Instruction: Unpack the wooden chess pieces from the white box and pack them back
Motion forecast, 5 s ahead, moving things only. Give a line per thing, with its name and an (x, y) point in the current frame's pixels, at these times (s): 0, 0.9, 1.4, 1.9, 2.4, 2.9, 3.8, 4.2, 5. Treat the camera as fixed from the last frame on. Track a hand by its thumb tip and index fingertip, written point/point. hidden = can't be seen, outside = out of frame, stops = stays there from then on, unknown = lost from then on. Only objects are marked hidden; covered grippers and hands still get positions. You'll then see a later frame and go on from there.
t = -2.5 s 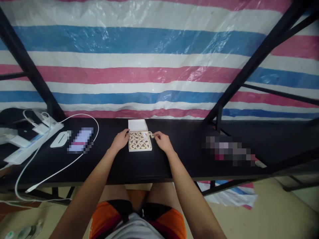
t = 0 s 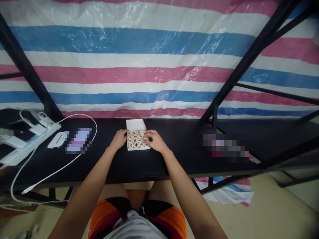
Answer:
round wooden chess piece: (146, 137) (157, 134) (153, 138) (151, 140) hidden hidden hidden hidden (151, 141)
round wooden chess piece: hidden hidden hidden hidden hidden hidden (141, 139) (144, 136) (155, 137)
right hand: (144, 140)/(143, 139) (157, 132)/(157, 133) (155, 136)/(153, 135) (154, 136)/(151, 134) (144, 140)/(142, 138) (141, 142)/(142, 139) (138, 141)/(140, 140) (142, 137)/(144, 136) (155, 137)/(155, 139)

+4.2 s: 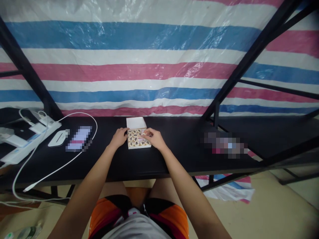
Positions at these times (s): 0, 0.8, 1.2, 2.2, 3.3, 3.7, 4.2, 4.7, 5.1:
round wooden chess piece: (144, 134) (155, 135) (155, 143) (152, 144) (152, 140) stops
right hand: (142, 135)/(144, 134) (155, 135)/(155, 137) (156, 137)/(154, 134) (155, 143)/(150, 130) (150, 142)/(148, 130) (151, 142)/(148, 131) stops

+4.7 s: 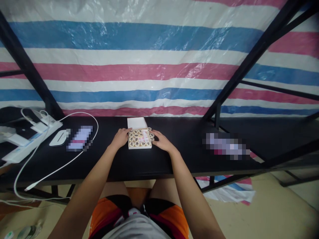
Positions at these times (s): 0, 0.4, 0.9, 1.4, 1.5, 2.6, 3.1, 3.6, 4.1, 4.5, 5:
round wooden chess piece: hidden hidden hidden hidden (153, 134) (160, 132) (155, 132) stops
right hand: (154, 142)/(149, 131) (154, 142)/(149, 132) (153, 141)/(149, 132) (152, 139)/(149, 131) (151, 138)/(149, 131) (159, 129)/(161, 131) (156, 133)/(154, 130) (154, 135)/(155, 131) (157, 131)/(156, 131) (161, 130)/(160, 130) (160, 134)/(156, 131)

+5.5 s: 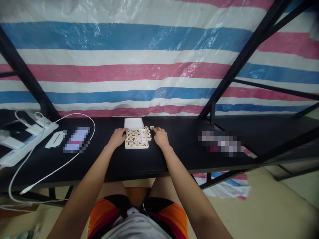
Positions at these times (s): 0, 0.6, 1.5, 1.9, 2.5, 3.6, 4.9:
round wooden chess piece: hidden hidden hidden (140, 141) (153, 131) (152, 135) hidden
right hand: (157, 134)/(152, 128) (156, 134)/(150, 128) (146, 135)/(143, 134) (138, 144)/(139, 140) (153, 131)/(153, 127) (157, 136)/(149, 130) (142, 138)/(138, 136)

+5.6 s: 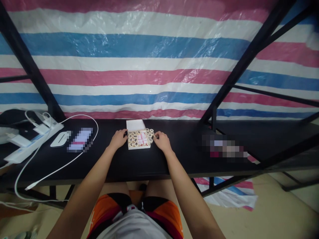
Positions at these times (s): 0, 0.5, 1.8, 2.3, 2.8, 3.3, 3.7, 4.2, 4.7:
round wooden chess piece: hidden hidden hidden hidden hidden (136, 137) (143, 138) (158, 135) (159, 136)
right hand: (155, 138)/(154, 137) (156, 138)/(152, 133) (157, 137)/(152, 133) (157, 137)/(152, 133) (156, 135)/(152, 132) (135, 140)/(135, 133) (142, 138)/(140, 137) (158, 134)/(157, 131) (160, 136)/(160, 134)

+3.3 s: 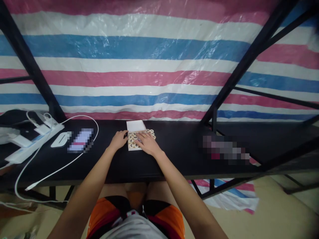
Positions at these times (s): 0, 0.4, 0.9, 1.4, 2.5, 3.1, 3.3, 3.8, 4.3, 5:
round wooden chess piece: (137, 138) (143, 139) (158, 136) (159, 138) hidden hidden hidden hidden hidden hidden
round wooden chess piece: hidden hidden hidden hidden hidden hidden hidden (137, 143) (137, 141) (154, 133)
right hand: (136, 141)/(136, 134) (143, 139)/(140, 138) (158, 135)/(158, 132) (160, 137)/(160, 135) (139, 147)/(142, 146) (136, 146)/(136, 142) (135, 148)/(134, 142) (135, 147)/(134, 143) (136, 145)/(134, 141) (154, 135)/(150, 130)

